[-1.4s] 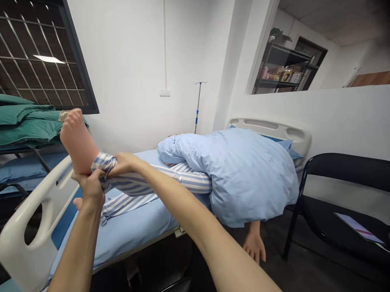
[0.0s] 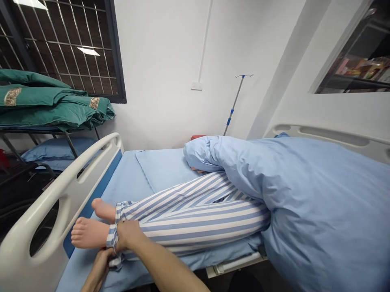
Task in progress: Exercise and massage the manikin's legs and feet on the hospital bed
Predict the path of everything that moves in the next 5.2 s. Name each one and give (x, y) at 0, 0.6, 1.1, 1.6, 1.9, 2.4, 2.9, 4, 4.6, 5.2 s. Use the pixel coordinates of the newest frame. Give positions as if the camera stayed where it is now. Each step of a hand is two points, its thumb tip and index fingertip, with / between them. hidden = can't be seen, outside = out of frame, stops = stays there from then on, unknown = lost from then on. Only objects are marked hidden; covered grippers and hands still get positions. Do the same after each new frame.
manikin's left leg in striped pajamas: (177, 229) (177, 233) (179, 236) stops
manikin's right leg in striped pajamas: (174, 199) (174, 199) (174, 199) (174, 199) (174, 199) (172, 199) (175, 196) (184, 171) (193, 164) (181, 178)
left hand: (116, 253)/(115, 247) (110, 251)/(108, 247) (71, 270)/(69, 263) (146, 211)/(147, 208) (146, 213)/(143, 201) (143, 214)/(142, 204) (143, 213)/(142, 203) (162, 198)/(156, 191) (178, 194)/(170, 188) (151, 205)/(147, 197)
right hand: (118, 250)/(119, 228) (116, 256)/(119, 229) (165, 211)/(167, 210) (179, 213)/(180, 215) (179, 213)/(180, 216) (176, 216)/(177, 217) (174, 218)/(177, 218) (187, 180)/(182, 177) (198, 178)/(197, 172) (184, 188)/(182, 187)

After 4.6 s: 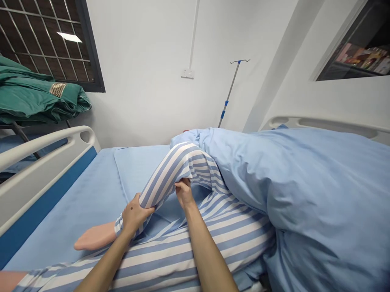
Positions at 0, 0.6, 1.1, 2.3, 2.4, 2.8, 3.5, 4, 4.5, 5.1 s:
manikin's right leg in striped pajamas: (174, 164) (157, 183) (151, 196) (163, 167) (161, 170) (145, 199) (148, 186) (170, 162) (166, 164) (149, 198)
left hand: (152, 205)/(143, 196) (112, 222)/(110, 210) (94, 230)/(102, 206) (132, 215)/(129, 204) (124, 218)/(122, 207) (88, 236)/(97, 216) (101, 224)/(105, 209) (145, 211)/(140, 203) (133, 214)/(130, 204) (90, 224)/(98, 210)
right hand: (177, 183)/(177, 175) (159, 197)/(157, 196) (152, 211)/(151, 210) (169, 184)/(169, 180) (166, 186)/(167, 185) (155, 203)/(154, 204) (159, 192)/(159, 190) (182, 179)/(181, 178) (174, 185)/(174, 183) (158, 200)/(156, 205)

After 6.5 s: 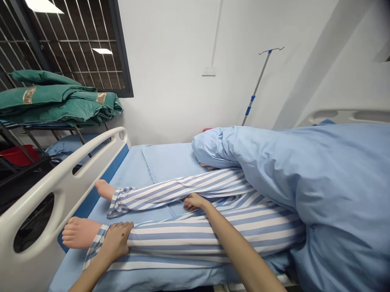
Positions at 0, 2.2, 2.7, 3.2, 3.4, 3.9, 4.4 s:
manikin's left leg in striped pajamas: (180, 241) (206, 197) (210, 192) (204, 208) (190, 226) (186, 235) (210, 195)
left hand: (123, 245)/(134, 228) (151, 223)/(152, 204) (173, 227)/(171, 216) (148, 235)/(154, 219) unknown
right hand: (185, 203)/(185, 203) (279, 253)/(258, 222) (297, 243)/(275, 212) (270, 252)/(257, 239) (234, 256)/(231, 253) (226, 260)/(226, 261) (299, 250)/(269, 227)

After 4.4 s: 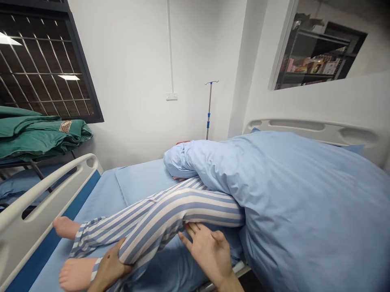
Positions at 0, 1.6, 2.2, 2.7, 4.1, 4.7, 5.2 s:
manikin's left leg in striped pajamas: (174, 207) (155, 254) (154, 232) (158, 213) (150, 255) (140, 270) (140, 270)
right hand: (211, 232)/(197, 220) (184, 262)/(185, 264) (201, 240)/(192, 237) (208, 218)/(190, 211) (185, 256)/(183, 255) (150, 262)/(146, 260) outside

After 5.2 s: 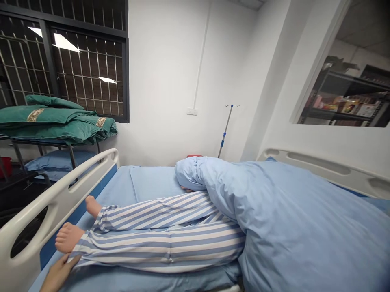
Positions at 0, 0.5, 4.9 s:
manikin's right leg in striped pajamas: (157, 211) (157, 211) (167, 213)
left hand: (81, 252)/(79, 255) (93, 242)/(89, 248) (76, 230)/(85, 227)
right hand: (58, 240)/(70, 246) (153, 235)/(151, 240) (107, 219)/(109, 218)

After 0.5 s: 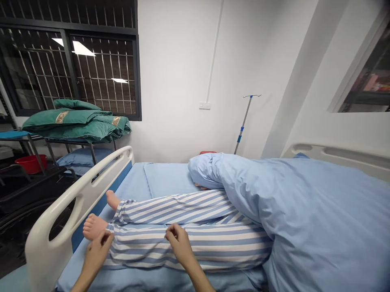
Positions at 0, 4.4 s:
manikin's right leg in striped pajamas: (172, 208) (182, 211)
left hand: (113, 235)/(110, 240) (98, 222)/(106, 219)
right hand: (170, 233)/(168, 238) (125, 213)/(126, 212)

